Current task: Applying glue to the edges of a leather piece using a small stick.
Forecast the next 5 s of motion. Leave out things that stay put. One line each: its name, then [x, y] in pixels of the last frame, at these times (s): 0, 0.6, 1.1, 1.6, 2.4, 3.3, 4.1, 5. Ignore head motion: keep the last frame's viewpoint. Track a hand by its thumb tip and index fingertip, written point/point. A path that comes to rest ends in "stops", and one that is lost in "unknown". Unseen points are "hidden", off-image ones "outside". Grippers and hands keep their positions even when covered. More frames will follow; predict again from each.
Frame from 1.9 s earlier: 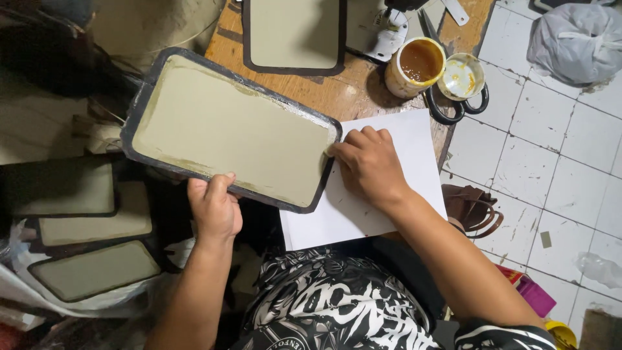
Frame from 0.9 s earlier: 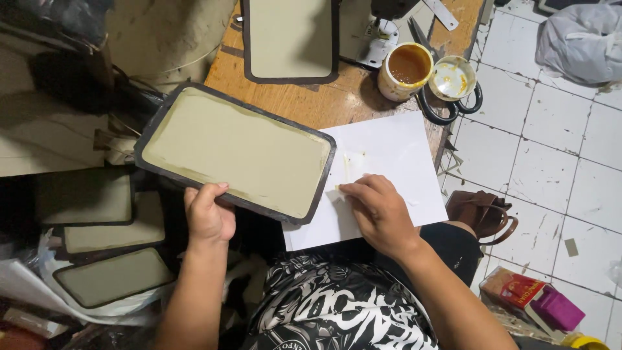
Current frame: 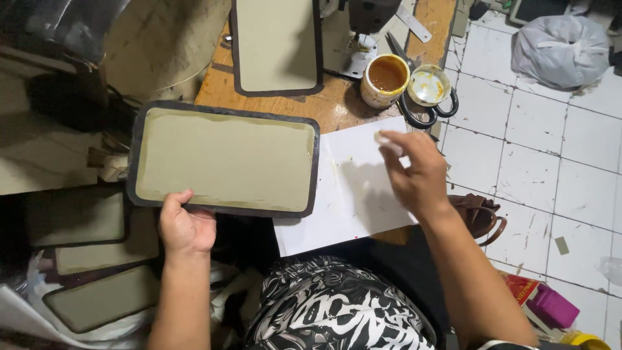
beige leather panel with dark border: [224, 159] [227, 159] [227, 160] [228, 157] [231, 159] [216, 167] [221, 170] [227, 172]
small glue stick: [381, 138] [393, 74] [408, 91] [314, 158] [309, 169] [326, 192] [403, 88] [405, 85]
left hand: [188, 188]/[181, 170] [200, 186]/[189, 176] [197, 188]/[188, 178] [198, 189]/[189, 182] [203, 197]/[194, 190] [192, 200]/[176, 192] [128, 209]/[141, 178] [165, 212]/[157, 185]
right hand: [384, 147]/[380, 135] [398, 75]/[392, 71] [415, 96]/[413, 85] [328, 160]/[319, 158] [319, 168]/[314, 169] [337, 200]/[327, 193] [402, 96]/[410, 83] [411, 87]/[410, 76]

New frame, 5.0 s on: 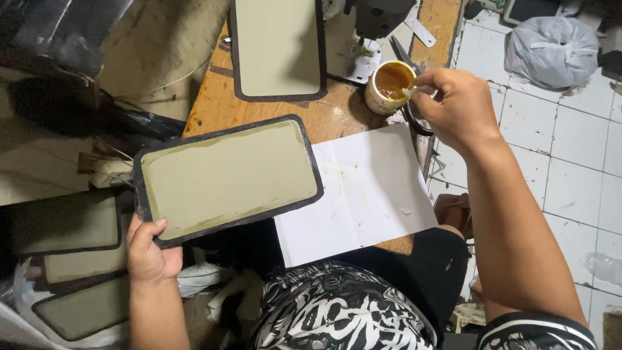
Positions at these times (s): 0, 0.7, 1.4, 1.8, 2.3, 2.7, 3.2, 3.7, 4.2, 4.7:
beige leather panel with dark border: [227, 179] [227, 178] [227, 177] [226, 177] [228, 192] [210, 177] [220, 186] [220, 188] [222, 190] [227, 187]
small glue stick: [411, 91] [314, 170] [312, 170] [316, 190] [339, 195] [344, 191] [399, 114] [397, 78] [414, 91] [323, 159]
left hand: [164, 222]/[154, 193] [176, 221]/[154, 198] [179, 220]/[156, 202] [179, 222]/[156, 204] [162, 236]/[153, 216] [157, 240]/[146, 218] [174, 240]/[157, 215] [172, 241]/[158, 210] [173, 239]/[162, 205] [183, 235]/[165, 211]
right hand: [417, 94]/[416, 83] [332, 172]/[321, 168] [326, 173]/[317, 169] [329, 193]/[321, 192] [354, 199]/[344, 195] [357, 195]/[347, 191] [400, 120]/[397, 109] [411, 78]/[398, 76] [422, 97]/[417, 86] [334, 164]/[323, 154]

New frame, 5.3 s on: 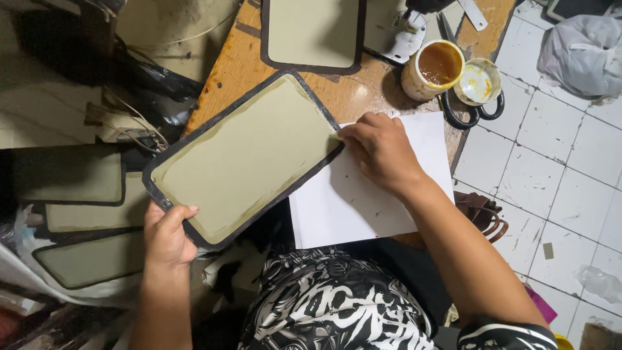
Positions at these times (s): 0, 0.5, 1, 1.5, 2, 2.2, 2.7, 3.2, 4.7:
beige leather panel with dark border: [244, 158] [246, 157] [246, 158] [245, 158] [238, 138] [235, 140] [242, 156] [247, 165] [252, 166]
small glue stick: [336, 134] [343, 133] [341, 138] [325, 164] [367, 179] [368, 181] [392, 161] [447, 64] [315, 172]
left hand: [195, 204]/[179, 181] [197, 206]/[181, 180] [198, 203]/[182, 179] [197, 206]/[179, 179] [192, 209]/[166, 177] [193, 213]/[166, 183] [206, 219]/[180, 190] [213, 227]/[194, 189] [227, 227]/[202, 197]
right hand: [349, 141]/[343, 137] [358, 140]/[349, 137] [354, 142]/[347, 139] [336, 171]/[330, 168] [377, 188]/[368, 181] [378, 189]/[371, 183] [399, 170]/[393, 162] [462, 72]/[447, 63] [327, 176]/[322, 173]

